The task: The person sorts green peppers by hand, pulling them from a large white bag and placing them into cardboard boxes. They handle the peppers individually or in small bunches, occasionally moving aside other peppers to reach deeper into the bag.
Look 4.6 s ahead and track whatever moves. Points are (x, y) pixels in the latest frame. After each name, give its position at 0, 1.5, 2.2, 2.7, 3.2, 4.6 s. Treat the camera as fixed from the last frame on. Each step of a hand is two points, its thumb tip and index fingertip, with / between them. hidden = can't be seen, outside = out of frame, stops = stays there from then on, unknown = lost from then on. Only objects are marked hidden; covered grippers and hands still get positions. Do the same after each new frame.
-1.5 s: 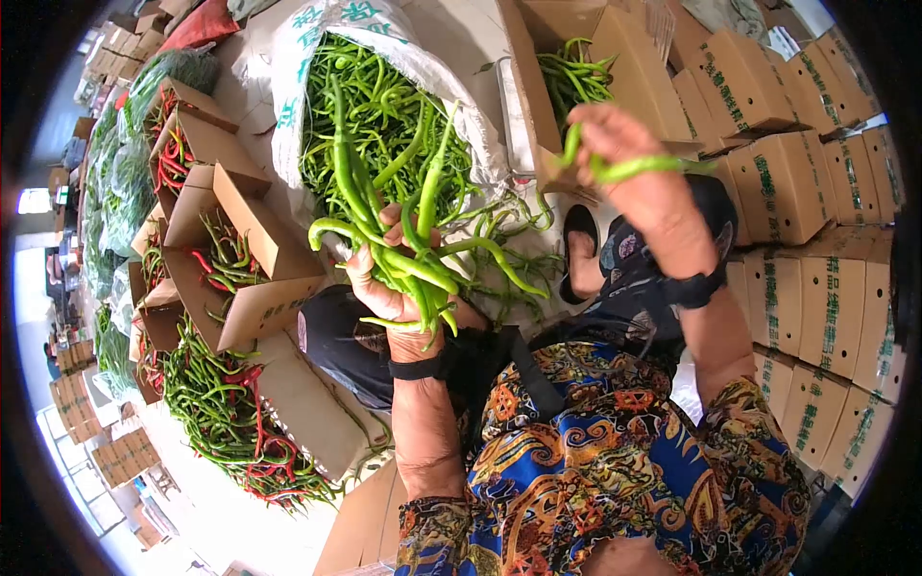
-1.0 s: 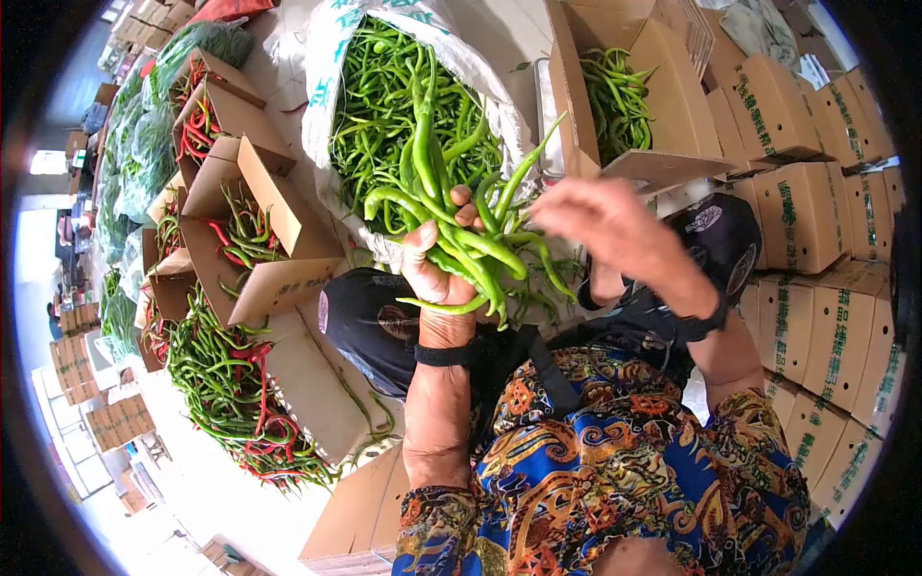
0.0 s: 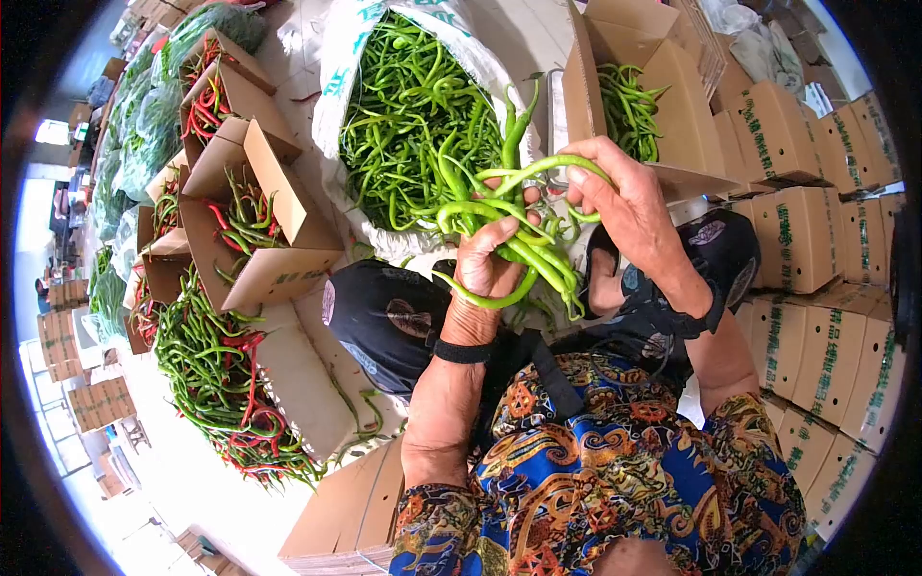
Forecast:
bunch of green peppers: (504, 230) (527, 242) (543, 249) (507, 243) (517, 250) (490, 250)
few long green peppers: (559, 163) (559, 163) (609, 126) (618, 166) (669, 117) hidden
curled green pepper: hidden (499, 215) (516, 223) (474, 218) (475, 233) (341, 405)
left hand: (512, 224)/(503, 180) (544, 232)/(530, 197) (570, 244)/(562, 197) (517, 230)/(518, 204) (527, 252)/(530, 217) (486, 230)/(490, 190)
right hand: (578, 170)/(569, 157) (541, 167)/(536, 162) (598, 102)/(593, 104) (616, 101)/(584, 114) (667, 55)/(637, 50) (533, 181)/(514, 146)

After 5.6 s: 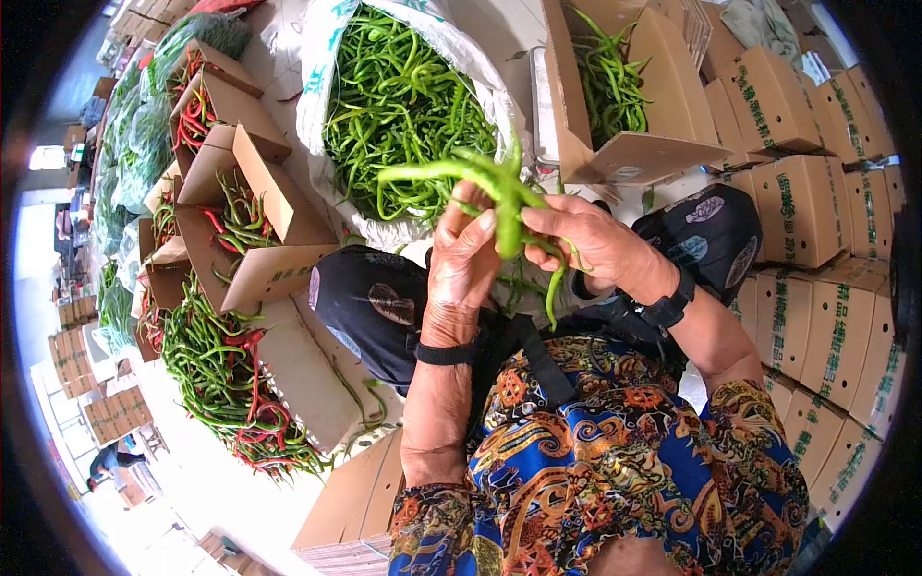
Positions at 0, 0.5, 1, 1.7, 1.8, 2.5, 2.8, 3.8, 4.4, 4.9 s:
bunch of green peppers: (504, 202) (550, 165) (543, 190) (489, 207) (484, 201) (518, 201) (577, 143) hidden hidden hidden
small bunch of straight green peppers: hidden hidden hidden hidden hidden hidden hidden hidden (520, 205) (564, 217)
small bunch of curved green peppers: hidden hidden hidden hidden hidden hidden hidden hidden (449, 253) (479, 244)
left hand: (489, 209)/(488, 167) (468, 203)/(472, 177) (465, 205)/(484, 175) (519, 231)/(488, 161) (509, 211)/(482, 163) (500, 174)/(507, 121) (569, 84)/(579, 59) (484, 218)/(482, 206) (447, 240)/(447, 232) (491, 228)/(488, 215)
right hand: (529, 214)/(505, 221) (551, 182)/(519, 172) (538, 226)/(521, 196) (551, 242)/(535, 187) (540, 259)/(526, 198) (611, 208)/(556, 224) (644, 188)/(601, 199) (544, 235)/(554, 243) (514, 220)/(525, 218) (552, 239)/(559, 244)

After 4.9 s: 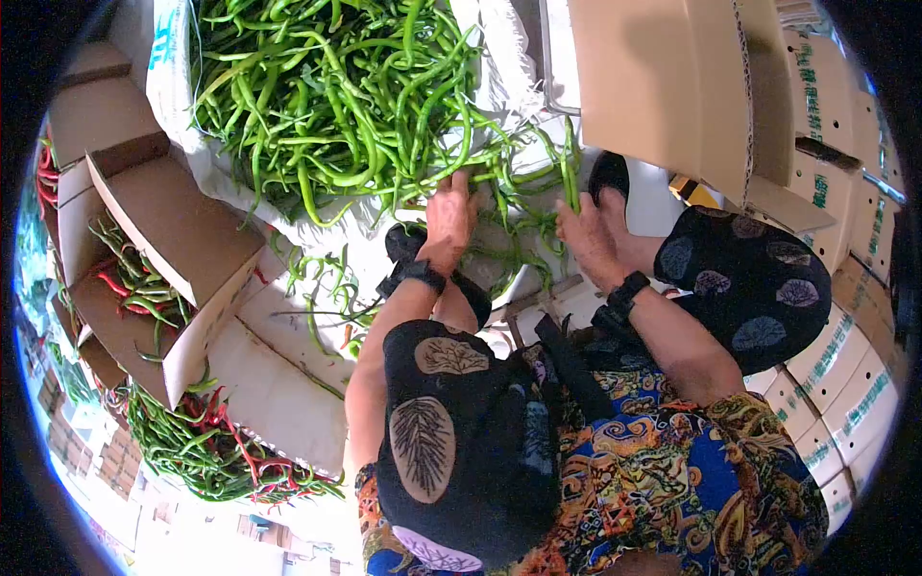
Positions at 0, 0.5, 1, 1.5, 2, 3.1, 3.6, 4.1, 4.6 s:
small bunch of straight green peppers: (571, 176) (571, 177) (583, 212) (631, 205) (644, 260) (695, 447) (727, 388) hidden hidden
small bunch of curved green peppers: (466, 233) (491, 207) (517, 212) (483, 224) (205, 350) (620, 472) (692, 409) hidden hidden
left hand: (473, 195)/(466, 176) (492, 226)/(489, 208) (508, 228)/(503, 211) (476, 237)/(473, 228) (243, 361)/(234, 292) (638, 497)/(670, 387) (609, 492)/(633, 386) (325, 511)/(312, 464) (344, 287)/(349, 265)
right hand: (557, 207)/(564, 210) (563, 209)/(565, 210) (581, 226)/(580, 230) (634, 237)/(619, 227) (657, 313)/(605, 286) (669, 496)/(633, 460) (703, 443)/(675, 391) unknown

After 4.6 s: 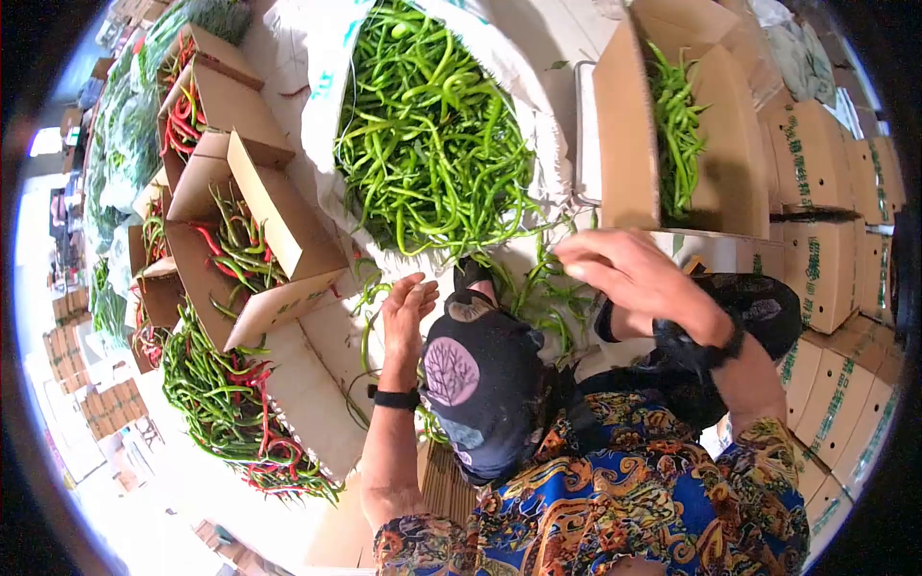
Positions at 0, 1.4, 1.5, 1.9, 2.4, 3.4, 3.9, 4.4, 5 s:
large handful of green peppers: hidden hidden hidden hidden (421, 207) (423, 208) (421, 189) (395, 142) (336, 135)
left hand: (417, 286)/(422, 277) (430, 199)/(422, 174) (431, 211)/(421, 192) (389, 225)/(388, 221) (385, 222)/(388, 218) (380, 235)/(387, 224) (387, 248)/(385, 233) (414, 142)/(403, 130) (308, 114)/(328, 83)
right hand: (577, 267)/(566, 248) (513, 188)/(519, 186) (507, 191)/(519, 183) (443, 188)/(439, 178) (413, 202)/(411, 167) (450, 206)/(439, 189) (451, 205)/(430, 180) (446, 173)/(416, 116) (493, 184)/(487, 136)

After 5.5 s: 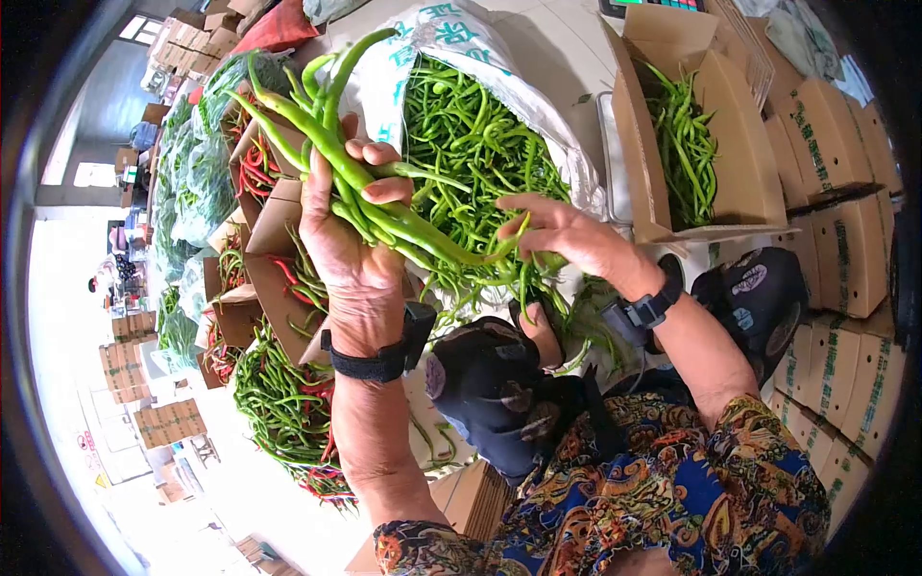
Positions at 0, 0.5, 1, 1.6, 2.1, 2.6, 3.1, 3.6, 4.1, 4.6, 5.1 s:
large handful of green peppers: (353, 180) (380, 271) (488, 308) (544, 297) (553, 282) (483, 283) (499, 275) (519, 276) (537, 278) (524, 268) (533, 263)
hooked green pepper: (519, 238) (623, 182) (730, 181) (776, 180) hidden hidden hidden hidden hidden hidden hidden
long yellow-tipped green pepper: (367, 190) (395, 289) (500, 313) (560, 303) (587, 268) (645, 251) (674, 251) (698, 253) hidden hidden hidden
bundle of long green peppers: hidden hidden hidden hidden hidden hidden hidden hidden hidden (577, 203) (555, 221)
left hand: (308, 157)/(346, 116) (347, 262)/(373, 224) (464, 301)/(488, 266) (532, 295)/(555, 289) (567, 284)/(563, 262) (483, 275)/(498, 270) (490, 274)/(511, 274) (510, 270)/(531, 275) (549, 279)/(553, 263) (531, 271)/(529, 246) (555, 259)/(547, 237)
right hand: (522, 235)/(502, 207) (650, 187)/(615, 164) (747, 175)/(723, 135) (789, 191)/(764, 143) (603, 287)/(600, 270) (678, 187)/(649, 186) (717, 183)/(680, 166) (740, 196)/(695, 170) (598, 291)/(584, 254) (566, 212)/(553, 209) (536, 251)/(531, 234)

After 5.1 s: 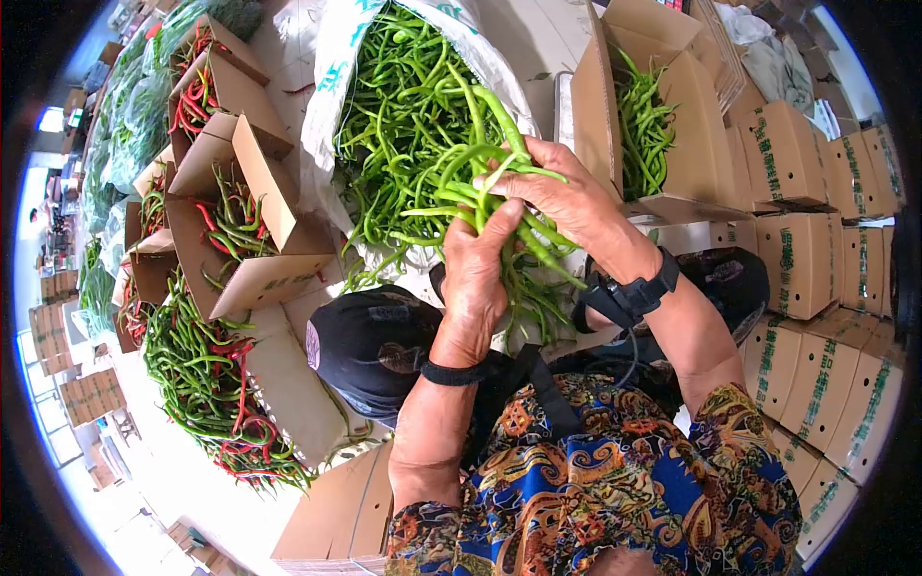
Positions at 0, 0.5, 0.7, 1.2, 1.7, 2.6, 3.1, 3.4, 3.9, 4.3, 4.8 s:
large handful of green peppers: (483, 202) (462, 213) (475, 212) (498, 232) (536, 255) (526, 255) (506, 267) (498, 272) (259, 360) hidden hidden
bundle of long green peppers: (516, 156) (593, 129) (574, 182) (595, 211) (596, 199) (617, 223) (594, 224) (612, 230) (676, 199) (690, 199) (608, 253)
left hand: (508, 200)/(498, 180) (472, 199)/(481, 195) (500, 203)/(505, 197) (511, 227)/(518, 211) (567, 278)/(564, 256) (560, 281)/(554, 249) (520, 253)/(538, 236) (500, 252)/(523, 229) (261, 350)/(251, 324) (356, 352)/(354, 335) (576, 263)/(556, 221)
right hand: (492, 183)/(486, 168) (559, 128)/(555, 133) (542, 203)/(545, 200) (596, 208)/(570, 205) (590, 207)/(566, 191) (595, 244)/(577, 222) (596, 207)/(569, 188) (621, 200)/(595, 195) (692, 184)/(660, 157) (699, 225)/(658, 174) (608, 275)/(573, 237)

